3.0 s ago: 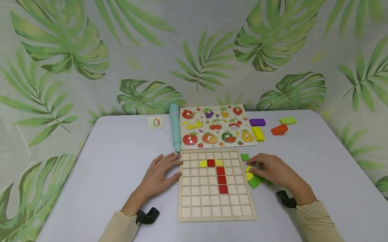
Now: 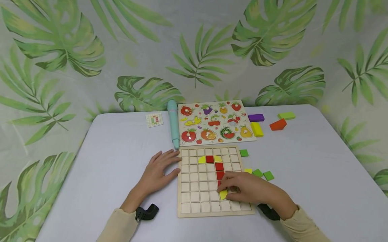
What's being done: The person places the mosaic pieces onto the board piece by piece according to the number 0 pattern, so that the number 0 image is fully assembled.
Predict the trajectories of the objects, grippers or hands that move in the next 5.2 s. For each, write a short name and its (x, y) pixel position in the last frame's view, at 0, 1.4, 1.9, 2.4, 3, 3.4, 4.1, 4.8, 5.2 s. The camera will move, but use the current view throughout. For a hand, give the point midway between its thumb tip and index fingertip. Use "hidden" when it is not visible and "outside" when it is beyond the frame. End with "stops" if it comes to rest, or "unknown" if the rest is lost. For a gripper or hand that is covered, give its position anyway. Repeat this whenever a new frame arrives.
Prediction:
green square tile: (258, 173) (258, 173) (258, 173) (257, 172) (240, 173) (226, 180) (215, 195) stops
right hand: (224, 195) (249, 174) (257, 173) (257, 172) (241, 174) (227, 181) (216, 197) (218, 193) (230, 181)

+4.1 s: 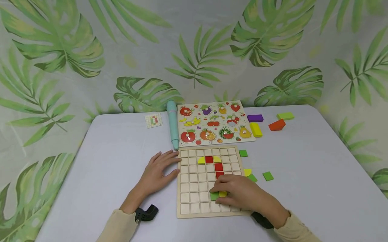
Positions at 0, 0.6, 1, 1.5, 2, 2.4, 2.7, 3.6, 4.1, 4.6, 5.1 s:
yellow quarter-circle tile: (247, 172) (247, 172) (247, 172) (247, 172) (248, 172) (251, 166) (252, 168) (252, 170) (239, 172) (222, 179) (206, 191)
right hand: (215, 197) (218, 193) (229, 182) (245, 173) (251, 171) (251, 169) (253, 170) (252, 171) (241, 174) (223, 181) (207, 193)

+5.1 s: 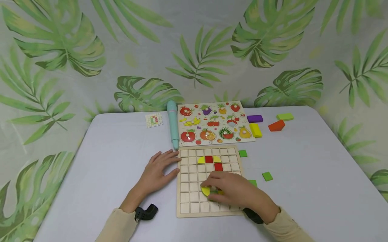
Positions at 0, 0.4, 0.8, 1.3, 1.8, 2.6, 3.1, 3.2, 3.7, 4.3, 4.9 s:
green square tile: (253, 183) (253, 183) (253, 183) (253, 183) (253, 183) (253, 183) (252, 177) (252, 175) (238, 173) (216, 179) (204, 187)
right hand: (207, 192) (205, 197) (204, 197) (210, 194) (234, 176) (252, 181) (252, 177) (252, 176) (238, 174) (217, 180) (206, 187)

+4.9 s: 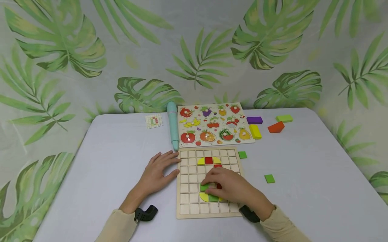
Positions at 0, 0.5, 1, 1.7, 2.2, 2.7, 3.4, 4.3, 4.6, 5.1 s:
green square tile: (270, 179) (270, 179) (270, 179) (270, 179) (270, 179) (269, 178) (259, 172) (231, 167) (220, 170) (207, 177)
right hand: (206, 188) (205, 188) (209, 186) (245, 170) (263, 171) (270, 176) (260, 171) (231, 168) (221, 170) (208, 178)

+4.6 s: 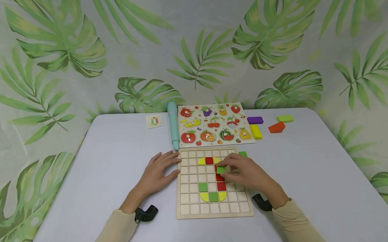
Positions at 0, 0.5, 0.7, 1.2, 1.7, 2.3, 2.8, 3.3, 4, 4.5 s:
green square tile: (221, 170) (208, 177) (206, 177) (203, 177) stops
green square tile: (243, 154) (243, 154) (243, 154) (243, 154) (243, 154) (243, 154) (243, 154) (244, 155) (239, 153) (218, 156)
right hand: (221, 171) (209, 178) (207, 180) (205, 180) (208, 176) (231, 156) (243, 155) (244, 155) (240, 153) (219, 156)

